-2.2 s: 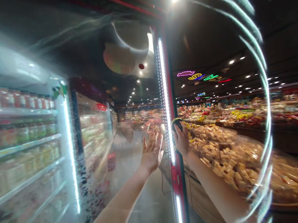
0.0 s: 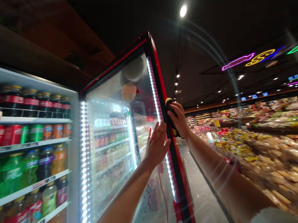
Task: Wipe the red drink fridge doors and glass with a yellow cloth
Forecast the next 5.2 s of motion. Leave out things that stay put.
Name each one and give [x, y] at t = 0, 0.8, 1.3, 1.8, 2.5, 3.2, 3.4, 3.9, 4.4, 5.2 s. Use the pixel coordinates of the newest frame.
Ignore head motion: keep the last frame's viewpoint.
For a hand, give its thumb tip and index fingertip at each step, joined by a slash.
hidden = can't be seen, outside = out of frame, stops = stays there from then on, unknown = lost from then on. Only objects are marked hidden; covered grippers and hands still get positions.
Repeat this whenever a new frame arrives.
yellow and black cloth: [171, 115] [120, 78] [98, 121] [69, 38] [106, 131] outside outside outside hidden outside
red-framed glass Coca-Cola fridge door: [126, 149] [28, 215] outside hidden outside [20, 214] [32, 200] [35, 198] [57, 194] [72, 197]
left hand: [169, 138]/[165, 123] [120, 170]/[112, 135] [98, 194]/[89, 148] [62, 180]/outside [99, 219]/[69, 164] outside/[92, 203] outside/[97, 202] outside outside unknown
right hand: [169, 110]/[168, 103] [111, 77]/[103, 65] [94, 140]/[82, 122] [56, 32]/[43, 16] [99, 141]/[92, 121] outside outside unknown

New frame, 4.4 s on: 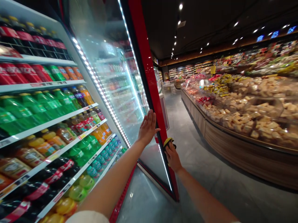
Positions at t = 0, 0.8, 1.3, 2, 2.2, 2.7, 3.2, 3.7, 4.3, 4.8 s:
yellow and black cloth: [169, 144] [167, 143] [157, 121] [77, 55] [12, 31] outside outside outside outside outside
red-framed glass Coca-Cola fridge door: [123, 84] [127, 89] [118, 87] [73, 93] [58, 97] outside outside outside outside outside
left hand: [160, 128]/[155, 112] [161, 140]/[159, 124] [146, 129]/[148, 115] [97, 119]/[81, 95] [75, 125]/[26, 103] [0, 155]/outside [13, 181]/outside outside outside outside
right hand: [166, 150]/[161, 143] [165, 151]/[162, 143] [155, 131]/[148, 124] [74, 68]/[61, 51] [8, 40]/outside outside outside outside outside outside

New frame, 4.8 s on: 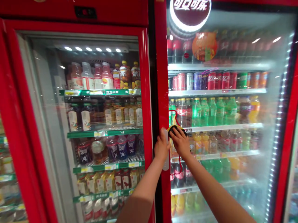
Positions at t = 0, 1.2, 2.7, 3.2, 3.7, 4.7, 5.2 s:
yellow and black cloth: [175, 131] [172, 113] [129, 64] [128, 62] [126, 64] [116, 70] [109, 70]
red-framed glass Coca-Cola fridge door: [219, 129] [198, 115] stops
left hand: [168, 143]/[162, 130] [150, 139]/[148, 125] [117, 87]/[115, 74] [115, 87]/[113, 75] [111, 89]/[109, 77] [90, 89]/[89, 77] [84, 90]/[84, 78]
right hand: [175, 139]/[169, 133] [173, 118]/[166, 112] [126, 66]/[123, 58] [124, 65]/[120, 57] [123, 66]/[119, 57] [113, 73]/[110, 66] [107, 75]/[103, 67]

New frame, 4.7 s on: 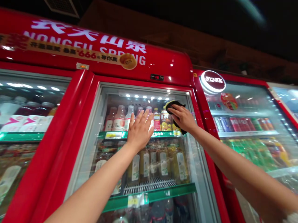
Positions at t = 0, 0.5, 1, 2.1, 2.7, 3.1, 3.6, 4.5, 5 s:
yellow and black cloth: [174, 110] [169, 110] [174, 104] [163, 107] [154, 99] [131, 103] [122, 99] [111, 96] [107, 105]
left hand: [153, 126]/[153, 114] [147, 127]/[148, 116] [143, 128]/[145, 115] [127, 129]/[130, 117] [114, 124]/[115, 111] [113, 126]/[114, 113] [103, 128]/[108, 117] [92, 133]/[97, 115] [89, 131]/[93, 112]
right hand: [172, 112]/[168, 107] [167, 113]/[163, 107] [167, 106]/[164, 100] [156, 108]/[154, 102] [146, 101]/[145, 96] [128, 107]/[125, 103] [116, 103]/[114, 99] [100, 100]/[98, 94] [99, 109]/[94, 105]

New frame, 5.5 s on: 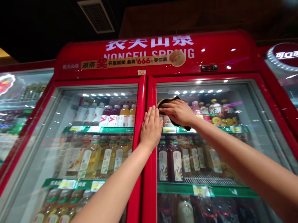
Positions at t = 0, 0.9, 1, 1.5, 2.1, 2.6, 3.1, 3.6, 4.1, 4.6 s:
yellow and black cloth: [171, 106] [174, 104] [167, 95] [165, 86] [167, 97] [183, 97] [193, 96] [200, 89] [223, 91] [231, 93]
left hand: [161, 121]/[158, 108] [163, 122]/[160, 108] [164, 122]/[160, 109] [161, 123]/[160, 109] [161, 121]/[157, 108] [171, 116]/[169, 104] [176, 117]/[174, 105] [187, 114]/[185, 100] [195, 117]/[194, 104] [202, 116]/[200, 103]
right hand: [165, 110]/[158, 107] [169, 110]/[163, 105] [162, 103]/[157, 99] [158, 92]/[154, 89] [162, 103]/[157, 98] [177, 101]/[174, 96] [187, 100]/[183, 95] [192, 94]/[188, 88] [213, 95]/[207, 89] [222, 98]/[216, 91]

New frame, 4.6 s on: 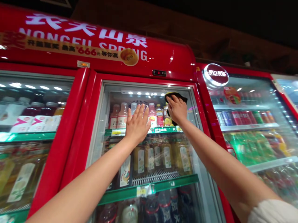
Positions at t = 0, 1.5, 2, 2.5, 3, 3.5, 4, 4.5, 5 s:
yellow and black cloth: [175, 101] [182, 102] [190, 100] [195, 101] [197, 105] [199, 120] [197, 120] [192, 118] [185, 119]
left hand: [149, 121]/[149, 109] [169, 122]/[169, 110] [174, 122]/[172, 110] [178, 127]/[178, 113] [180, 128]/[181, 113] [184, 135]/[182, 119] [177, 138]/[178, 122] [170, 138]/[169, 124] [162, 140]/[162, 126]
right hand: [169, 105]/[165, 99] [177, 105]/[173, 99] [184, 104]/[181, 97] [190, 103]/[187, 96] [192, 108]/[188, 101] [195, 123]/[191, 114] [192, 124]/[187, 117] [187, 120]/[182, 116] [181, 122]/[176, 119]

